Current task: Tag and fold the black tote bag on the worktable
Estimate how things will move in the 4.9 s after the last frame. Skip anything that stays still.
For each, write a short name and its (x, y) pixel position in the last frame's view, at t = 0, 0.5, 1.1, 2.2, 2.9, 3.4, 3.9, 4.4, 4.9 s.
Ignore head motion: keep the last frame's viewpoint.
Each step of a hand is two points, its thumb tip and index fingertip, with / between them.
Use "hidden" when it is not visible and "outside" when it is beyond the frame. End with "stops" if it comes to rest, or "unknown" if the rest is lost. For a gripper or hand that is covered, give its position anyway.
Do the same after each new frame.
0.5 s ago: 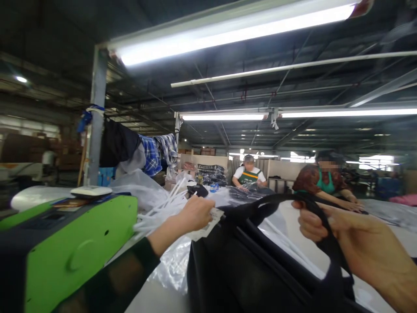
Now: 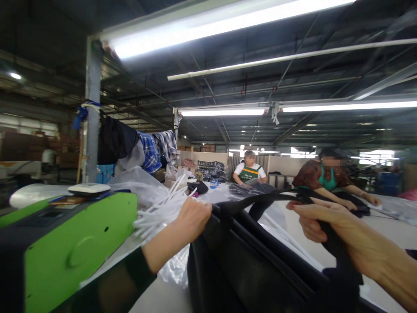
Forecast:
black tote bag: (261, 270) (259, 275) (268, 270) (289, 301) outside outside outside (264, 295) (246, 284)
bunch of paper hang tags: hidden hidden hidden (199, 221) (204, 237) (204, 237) (173, 307) (207, 260) (212, 233)
left hand: (201, 214)/(206, 212) (237, 214)/(236, 204) (235, 223)/(237, 222) (231, 218)/(231, 207) (225, 304)/(265, 240) (246, 273)/(254, 250) outside/(251, 292) (253, 280)/(238, 250) (231, 259)/(228, 251)
right hand: (293, 205)/(297, 212) (302, 203)/(306, 207) (313, 202)/(313, 206) (290, 196)/(304, 204) (286, 188)/(287, 186) (293, 179)/(294, 176) unknown

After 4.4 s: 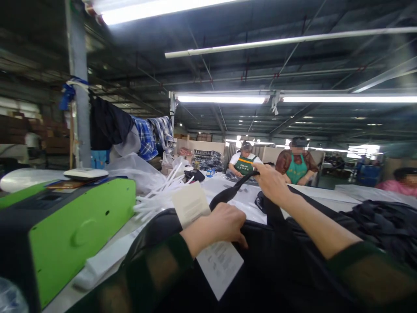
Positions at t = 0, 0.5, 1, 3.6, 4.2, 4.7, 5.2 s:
black tote bag: (257, 265) (240, 258) (245, 292) (236, 241) stops
bunch of paper hang tags: (207, 239) (210, 216) (215, 221) (208, 243) (205, 245) (205, 258) (206, 254)
left hand: (249, 254)/(235, 230) (228, 238)/(225, 232) (220, 254)/(219, 253) (211, 261)/(215, 258) (208, 225)/(209, 239) (204, 246)/(205, 243) (203, 243)/(204, 239)
right hand: (255, 176)/(251, 170) (252, 218)/(244, 209) (247, 250)/(242, 236) unknown

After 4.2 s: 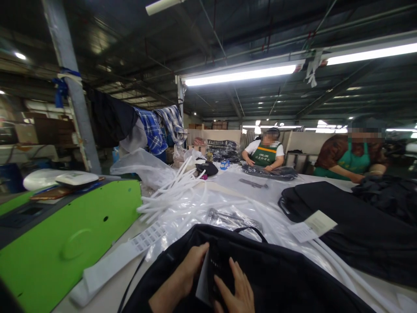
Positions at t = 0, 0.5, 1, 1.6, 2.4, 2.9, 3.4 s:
black tote bag: (251, 274) (246, 276) (246, 280) (252, 281) (260, 275) (262, 279) (253, 268)
bunch of paper hang tags: (208, 274) (210, 288) (210, 283) (215, 282) (208, 281) hidden hidden
left hand: (212, 246)/(215, 265) (208, 271)/(210, 266) (208, 266)/(209, 260) (214, 264)/(215, 253) (219, 246)/(230, 238) (216, 253)/(217, 255) (216, 253)/(221, 256)
right hand: (222, 295)/(214, 278) (245, 286)/(239, 280) (256, 237)/(253, 228) (263, 240)/(254, 230) unknown

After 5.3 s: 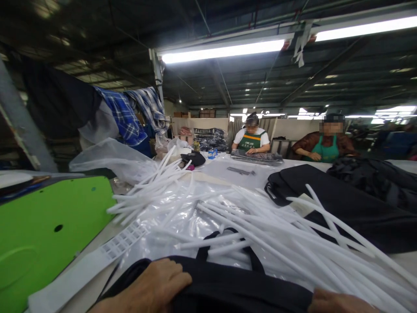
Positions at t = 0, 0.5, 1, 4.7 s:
black tote bag: (225, 289) (218, 292) (212, 294) outside

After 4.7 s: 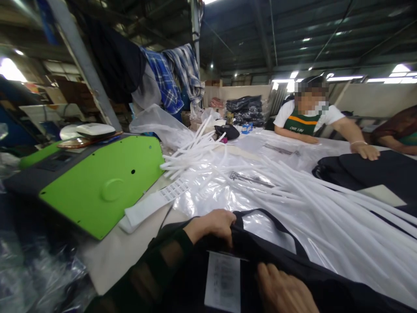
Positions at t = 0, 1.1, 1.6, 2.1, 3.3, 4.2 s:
black tote bag: (254, 274) (255, 274) (284, 269) (305, 277) outside outside
left hand: (229, 244)/(232, 232) (236, 252)/(232, 235) (232, 261)/(237, 230) (230, 250)/(232, 231) outside/(218, 278) outside

